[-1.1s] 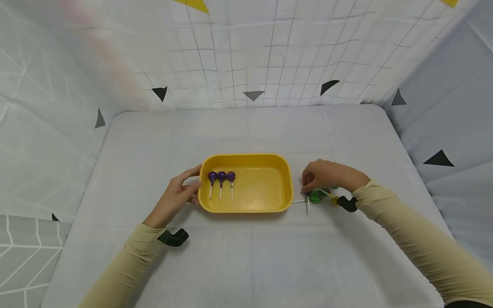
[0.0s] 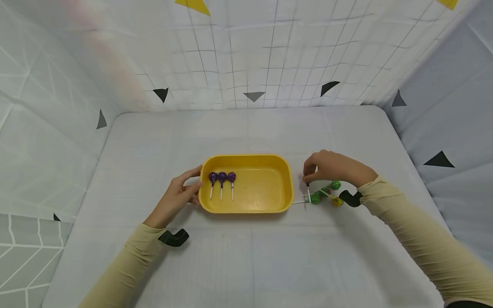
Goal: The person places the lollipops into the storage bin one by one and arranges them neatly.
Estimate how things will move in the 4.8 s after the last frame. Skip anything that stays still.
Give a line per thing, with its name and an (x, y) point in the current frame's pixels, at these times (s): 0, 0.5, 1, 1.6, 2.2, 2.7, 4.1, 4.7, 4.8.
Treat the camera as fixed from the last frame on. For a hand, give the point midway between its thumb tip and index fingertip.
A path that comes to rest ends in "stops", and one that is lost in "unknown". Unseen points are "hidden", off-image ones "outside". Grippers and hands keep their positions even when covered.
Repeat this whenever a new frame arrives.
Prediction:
purple lollipop: (307, 183) (303, 173) (292, 169) (278, 169) (265, 173) (253, 175) (240, 180) stops
right hand: (310, 183) (305, 173) (295, 168) (282, 169) (269, 172) (257, 174) (245, 178) stops

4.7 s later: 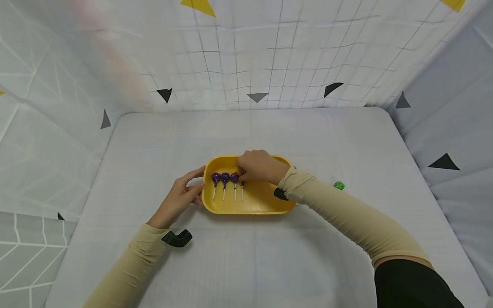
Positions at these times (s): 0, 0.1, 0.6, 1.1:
right hand: (247, 180) (247, 181) (248, 177) (262, 164)

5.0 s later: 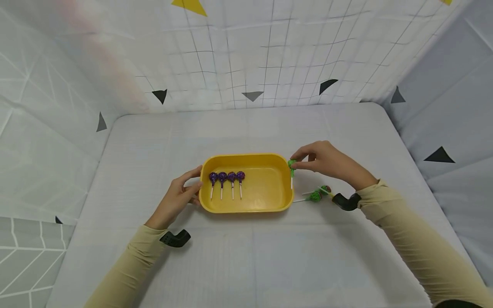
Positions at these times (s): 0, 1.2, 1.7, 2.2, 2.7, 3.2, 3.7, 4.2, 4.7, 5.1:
green lollipop: (292, 166) (258, 173) (248, 174) (247, 177) stops
right hand: (296, 166) (262, 173) (252, 175) (251, 176) (251, 177) (251, 177) (253, 172) (272, 162) (304, 165) (327, 182)

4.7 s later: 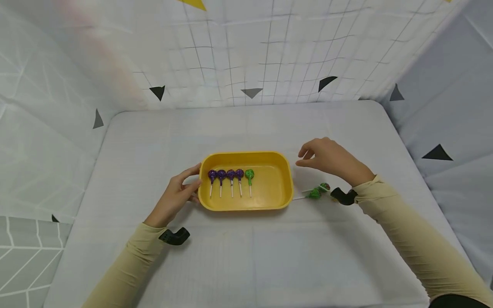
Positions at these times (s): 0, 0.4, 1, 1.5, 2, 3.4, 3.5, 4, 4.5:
green lollipop with red marking: (324, 188) (324, 188) (319, 184) (310, 179) (306, 177) (303, 169) (302, 168) (296, 166) (283, 169)
right hand: (303, 162) (327, 180) (322, 185) (315, 178) (311, 178) (308, 168) (307, 167) (300, 166) (288, 170)

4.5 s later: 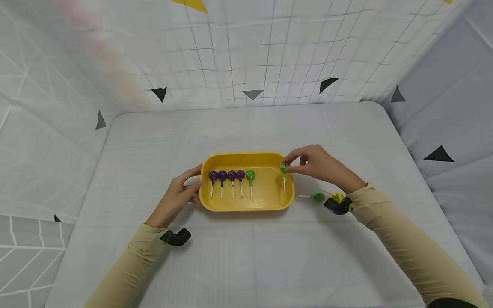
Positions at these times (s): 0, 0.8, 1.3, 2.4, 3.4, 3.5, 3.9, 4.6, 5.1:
green lollipop with red marking: (283, 169) (265, 173) (260, 175) stops
right hand: (289, 170) (270, 173) (263, 174) (262, 175) (290, 163) (300, 166) (319, 185) (320, 196) (317, 197)

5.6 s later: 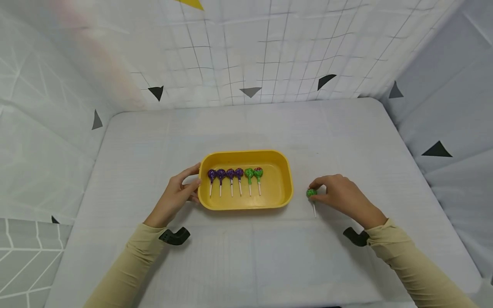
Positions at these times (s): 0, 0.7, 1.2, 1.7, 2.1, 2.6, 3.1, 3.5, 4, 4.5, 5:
green lollipop: (311, 194) (310, 185) (305, 174) (289, 170) (278, 171) (271, 172) (267, 172) stops
right hand: (315, 197) (314, 186) (309, 175) (292, 171) (281, 173) (275, 174) (271, 174) (273, 174) (272, 174) (271, 174) (271, 167)

